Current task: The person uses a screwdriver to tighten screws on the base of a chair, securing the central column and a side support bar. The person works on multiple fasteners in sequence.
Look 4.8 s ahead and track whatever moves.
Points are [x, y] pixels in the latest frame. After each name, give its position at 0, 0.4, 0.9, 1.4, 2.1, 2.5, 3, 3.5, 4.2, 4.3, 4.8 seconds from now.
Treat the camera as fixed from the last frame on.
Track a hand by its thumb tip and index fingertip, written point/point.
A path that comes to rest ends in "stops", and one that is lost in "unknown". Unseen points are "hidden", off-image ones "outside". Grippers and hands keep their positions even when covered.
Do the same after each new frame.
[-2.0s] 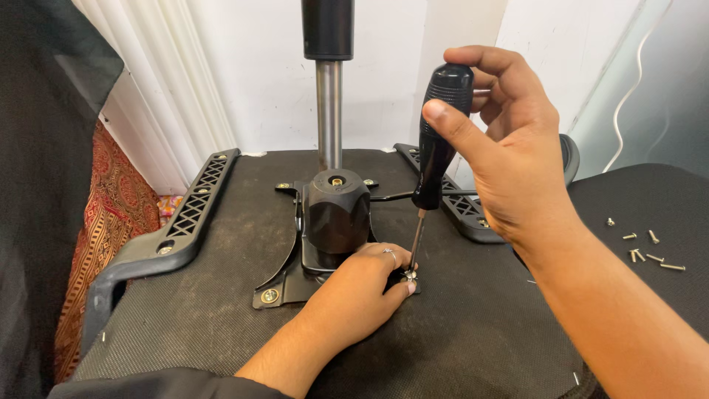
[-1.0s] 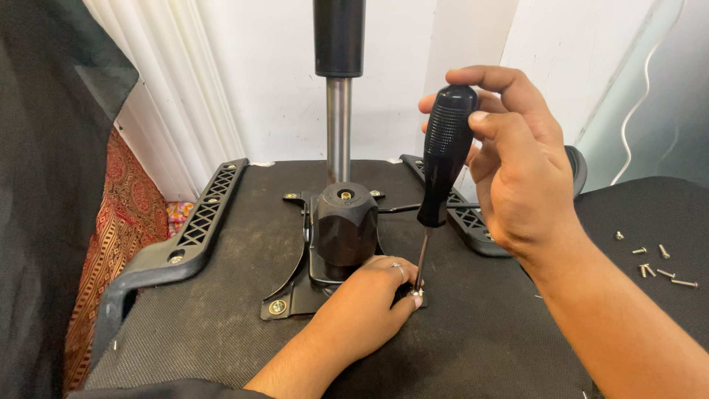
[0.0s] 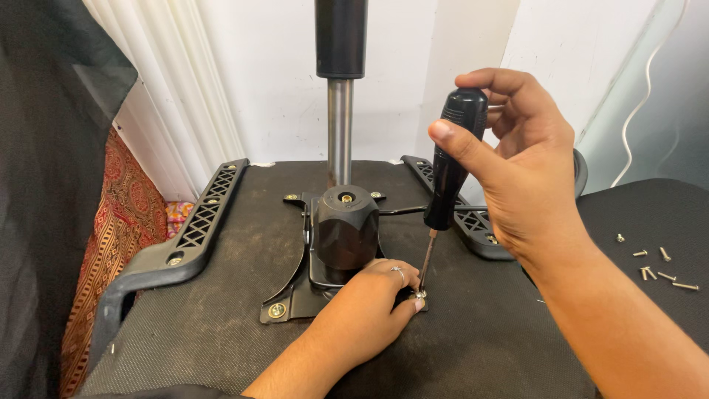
right hand: [438, 135]/[460, 84] [476, 126]/[464, 87] [479, 120]/[460, 81] [456, 133]/[460, 82] [481, 118]/[477, 78] [441, 121]/[465, 80] [445, 123]/[458, 80] [479, 117]/[460, 85] [443, 115]/[451, 76] [437, 122]/[456, 82] [487, 119]/[463, 89]

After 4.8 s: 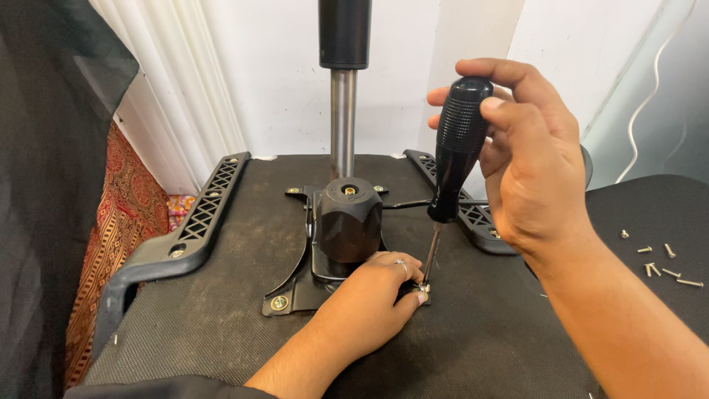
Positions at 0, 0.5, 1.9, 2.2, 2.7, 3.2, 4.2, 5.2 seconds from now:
right hand: [496, 109]/[471, 78] [495, 110]/[472, 65] [485, 102]/[467, 65] [443, 123]/[456, 73] [439, 124]/[458, 68] [474, 104]/[466, 65] [479, 109]/[469, 68] [442, 110]/[457, 61]

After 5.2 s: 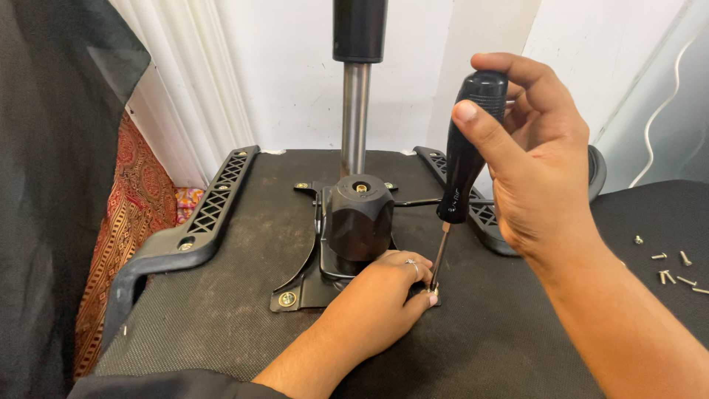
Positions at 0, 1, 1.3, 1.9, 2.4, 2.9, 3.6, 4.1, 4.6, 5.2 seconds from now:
black-handled screwdriver: [462, 167] [458, 162] [445, 166] [445, 164] [445, 170] [457, 165] [470, 168] [456, 166] [451, 169] [455, 164]
left hand: [435, 300]/[426, 287] [439, 292]/[430, 273] [435, 288]/[427, 274] [435, 296]/[424, 284] [436, 303]/[426, 286] [433, 300]/[422, 293] [436, 297]/[428, 277] [432, 293]/[428, 285] [442, 301]/[421, 284] [436, 299]/[430, 281]
right hand: [457, 110]/[473, 60] [482, 97]/[474, 63] [437, 111]/[446, 64] [456, 105]/[448, 60] [437, 113]/[447, 79] [448, 114]/[460, 78] [472, 116]/[481, 77] [449, 119]/[471, 72] [461, 108]/[464, 69] [463, 108]/[472, 67]

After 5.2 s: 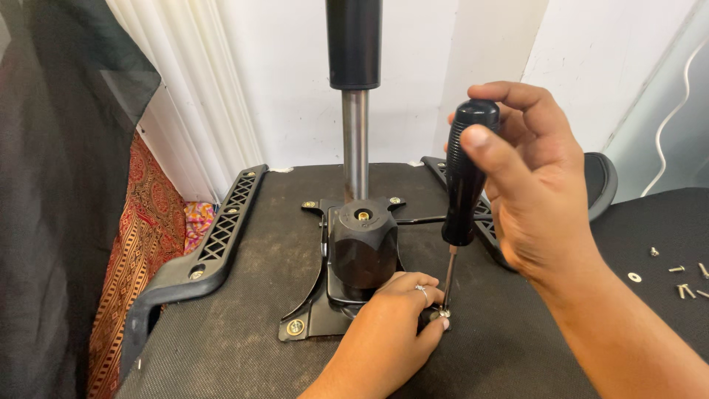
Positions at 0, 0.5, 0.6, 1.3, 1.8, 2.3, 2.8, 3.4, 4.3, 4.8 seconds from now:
left hand: [448, 324]/[441, 304] [444, 319]/[437, 301] [445, 319]/[438, 298] [448, 324]/[438, 311] [452, 334]/[435, 318] [444, 326]/[434, 311] [442, 321]/[434, 304] stops
right hand: [470, 133]/[478, 90] [503, 128]/[483, 97] [471, 144]/[483, 104] [454, 143]/[473, 97] [456, 147]/[476, 99] [486, 133]/[486, 91] [506, 137]/[493, 101] [490, 139]/[482, 103] [468, 130]/[463, 90] [453, 139]/[465, 102]

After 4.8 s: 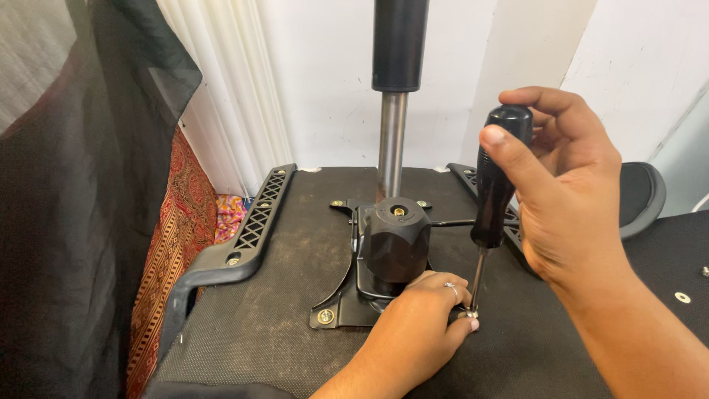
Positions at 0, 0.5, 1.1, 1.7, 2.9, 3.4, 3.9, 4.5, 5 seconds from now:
black-handled screwdriver: [495, 195] [501, 198] [507, 195] [505, 188] [491, 192] [504, 194] [495, 195] [506, 191] [511, 195]
right hand: [493, 138]/[507, 102] [508, 136]/[514, 107] [516, 135]/[528, 100] [513, 136]/[523, 97] [490, 147]/[500, 94] [528, 132]/[516, 100] [508, 139]/[507, 91] [521, 136]/[513, 91] [506, 147]/[514, 101]

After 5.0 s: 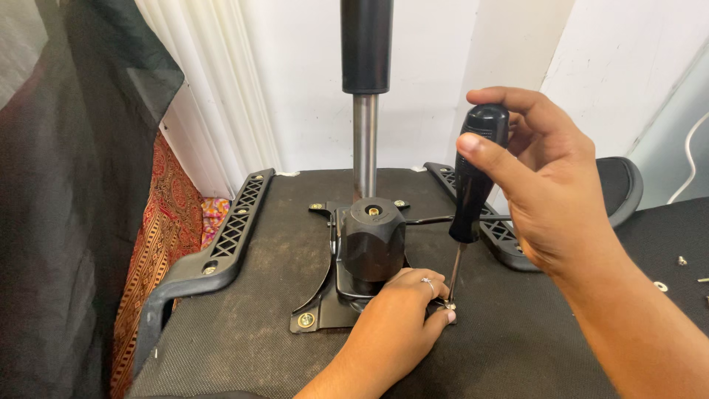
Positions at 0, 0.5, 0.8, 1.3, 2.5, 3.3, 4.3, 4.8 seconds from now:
black-handled screwdriver: [472, 190] [470, 188] [468, 189] [471, 191] [457, 184] [464, 184] [466, 186] [472, 186]
right hand: [465, 144]/[472, 101] [467, 145]/[475, 105] [499, 132]/[480, 101] [482, 136]/[480, 104] [444, 141]/[456, 99] [490, 132]/[480, 92] [462, 140]/[469, 98] [455, 139]/[474, 100]

